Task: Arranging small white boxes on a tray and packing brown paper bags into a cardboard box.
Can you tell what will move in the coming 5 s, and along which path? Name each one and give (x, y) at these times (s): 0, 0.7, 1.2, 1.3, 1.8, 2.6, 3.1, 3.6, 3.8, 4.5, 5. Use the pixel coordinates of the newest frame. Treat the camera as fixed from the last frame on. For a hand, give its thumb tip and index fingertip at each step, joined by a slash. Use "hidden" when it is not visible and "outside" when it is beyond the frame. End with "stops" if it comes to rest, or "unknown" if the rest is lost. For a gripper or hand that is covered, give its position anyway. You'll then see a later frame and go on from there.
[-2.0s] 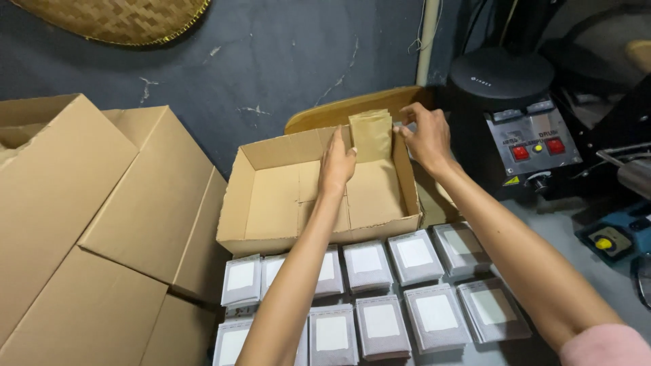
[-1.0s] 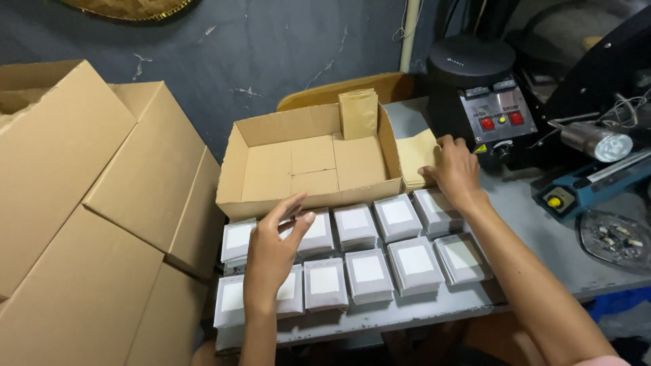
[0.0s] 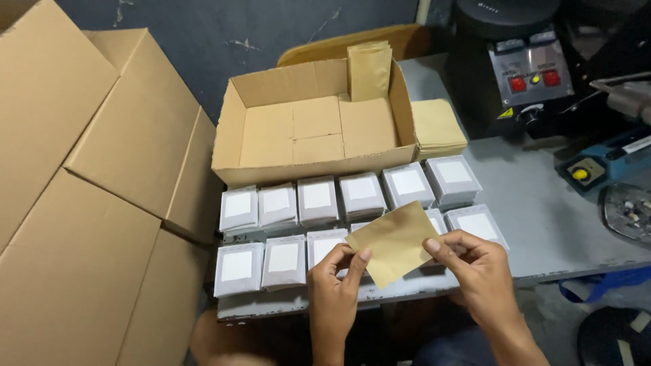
brown paper bag: (395, 243) (389, 259) (391, 264) (391, 264) (412, 274) (429, 271) (425, 285) (395, 272) (388, 267) (373, 246) (373, 242)
left hand: (368, 248)/(364, 269) (371, 264)/(355, 248) (374, 263)/(363, 258) (374, 263)/(365, 260) (387, 279)/(383, 281) (395, 282)/(385, 260) (391, 273)/(392, 270) (409, 280)/(370, 233) (403, 269)/(367, 227) (383, 244)/(349, 214) (382, 241)/(350, 211)
right hand: (429, 243)/(426, 252) (430, 259)/(427, 235) (426, 273)/(436, 261) (425, 275)/(430, 258) (434, 274)/(445, 269) (466, 269)/(441, 257) (460, 289)/(457, 309) (410, 325)/(406, 274) (408, 321)/(405, 280) (483, 242)/(504, 235) (497, 244)/(518, 223)

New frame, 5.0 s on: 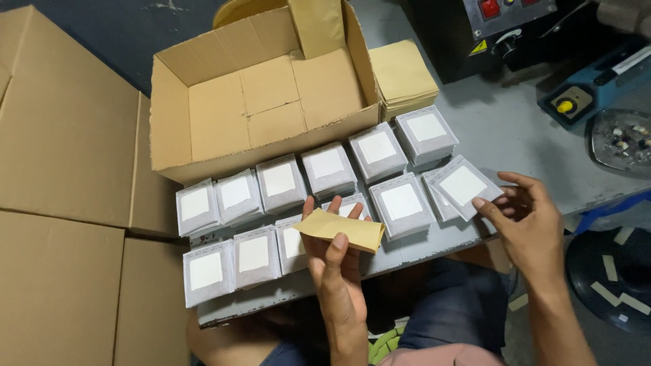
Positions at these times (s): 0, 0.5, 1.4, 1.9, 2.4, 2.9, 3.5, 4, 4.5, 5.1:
brown paper bag: (340, 230) (343, 227) (352, 230) (371, 236) (367, 234) (366, 234) (375, 242) (371, 241) (378, 245) (383, 245)
white filter sachet: (463, 186) (481, 198) (418, 243) (429, 251) (420, 251) (416, 253) hidden hidden hidden hidden
left hand: (342, 236)/(309, 199) (342, 233)/(311, 199) (357, 237)/(317, 201) (382, 247)/(338, 209) (375, 242)/(335, 208) (371, 242)/(339, 206) (380, 248)/(347, 208) (371, 246)/(345, 210) (384, 250)/(353, 212) (354, 252)/(349, 251)
right hand: (478, 206)/(501, 178) (488, 226)/(491, 172) (423, 249)/(417, 238) (421, 253)/(425, 245) (419, 261)/(436, 245) (415, 263)/(439, 247) (422, 265)/(427, 241) (430, 269)/(436, 232) (409, 272)/(424, 234) (433, 263)/(442, 203)

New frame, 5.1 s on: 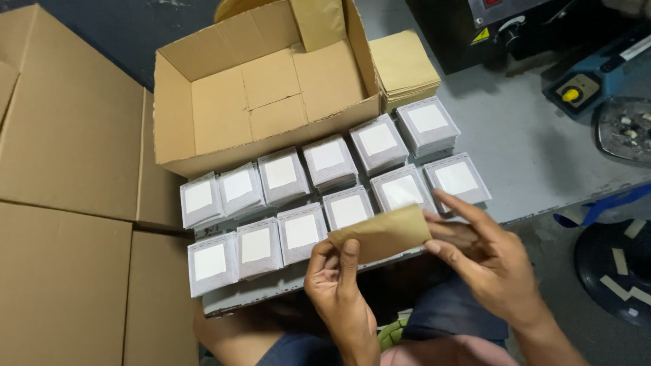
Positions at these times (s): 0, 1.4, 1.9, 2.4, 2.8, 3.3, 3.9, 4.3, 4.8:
brown paper bag: (379, 236) (431, 230) (376, 166) (326, 29) (317, 17) (312, 1) (308, 3) stops
left hand: (351, 242)/(346, 241) (384, 244)/(362, 211) (335, 184)/(334, 166) (291, 28)/(288, 18) (293, 23)/(293, 14) (287, 8)/outside (288, 15)/(284, 2) (287, 19)/(286, 11) (288, 18)/(287, 15)
right hand: (429, 253)/(438, 193) (428, 223)/(418, 225) (412, 157)/(410, 158) (362, 5)/outside outside outside outside outside outside

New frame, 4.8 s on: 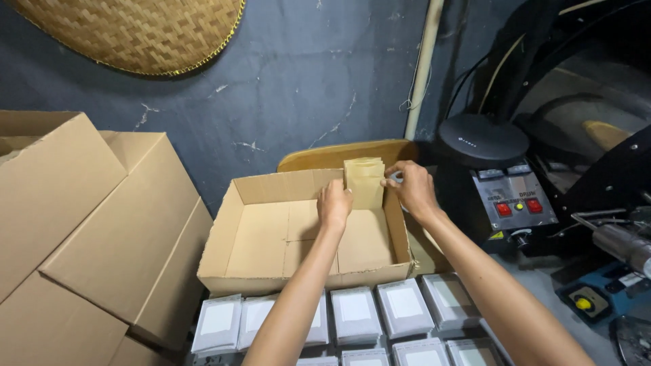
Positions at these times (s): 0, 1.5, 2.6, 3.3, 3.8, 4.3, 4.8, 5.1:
brown paper bag: (425, 249) (460, 296) outside outside outside outside (401, 361) (398, 363)
left hand: (347, 192)/(345, 188) outside/(376, 326) outside outside outside (360, 358)/outside outside/(345, 344) outside/(335, 341)
right hand: (386, 183)/(386, 175) (449, 315)/(454, 288) outside outside outside outside (450, 357)/(421, 353) (452, 358)/outside

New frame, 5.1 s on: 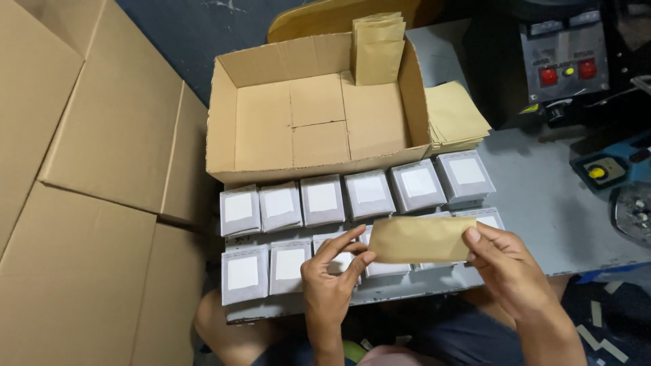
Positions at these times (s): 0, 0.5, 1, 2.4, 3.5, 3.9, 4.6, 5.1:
brown paper bag: (422, 240) (437, 250) (430, 237) (363, 216) (378, 220) (382, 220) (401, 223) (403, 225)
white filter sachet: (485, 220) (485, 220) (485, 220) (483, 233) (458, 246) (447, 244) (434, 256) hidden
left hand: (374, 253)/(361, 225) (347, 253)/(348, 238) (374, 242)/(372, 229) (375, 225)/(329, 191) (385, 221)/(345, 200) (396, 222)/(346, 199) (420, 227)/(364, 197) (422, 230)/(366, 200)
right hand: (471, 231)/(454, 245) (483, 237)/(455, 231) (475, 237)/(443, 230) (484, 248)/(514, 230) (472, 254)/(486, 250) (461, 254)/(465, 244) (437, 256)/(455, 228) (438, 247)/(450, 219)

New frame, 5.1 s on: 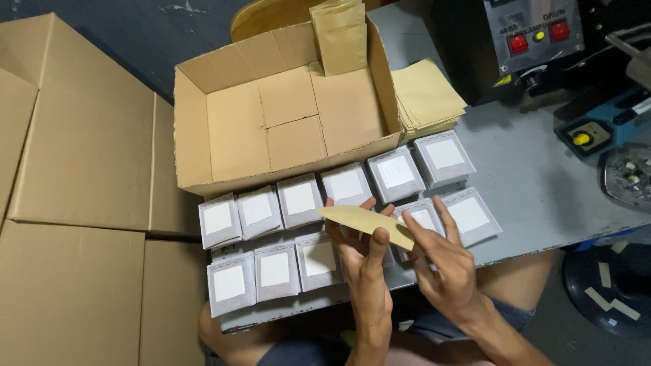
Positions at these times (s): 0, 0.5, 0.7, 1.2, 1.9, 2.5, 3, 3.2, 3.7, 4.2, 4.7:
brown paper bag: (367, 225) (422, 203) (438, 209) (439, 222) (380, 222) (384, 144) (339, 46) (338, 44) (339, 38) stops
left hand: (381, 231)/(332, 200) (391, 231)/(380, 226) (425, 248)/(408, 222) (412, 252)/(417, 237) (356, 229)/(366, 246) (348, 154)/(348, 145) (314, 56)/(315, 43) (315, 54)/(315, 38) (319, 54)/(317, 36) (319, 55)/(318, 36) (324, 44)/(304, 17)
right hand: (408, 242)/(412, 214) (458, 208)/(523, 164) (462, 198)/(456, 164) (457, 186)/(430, 197) (414, 240)/(394, 231) (394, 149)/(409, 136) (360, 43)/(370, 36) (358, 35)/(363, 30) (359, 36)/(363, 8) (355, 36)/(365, 8) (359, 34)/(371, 13)

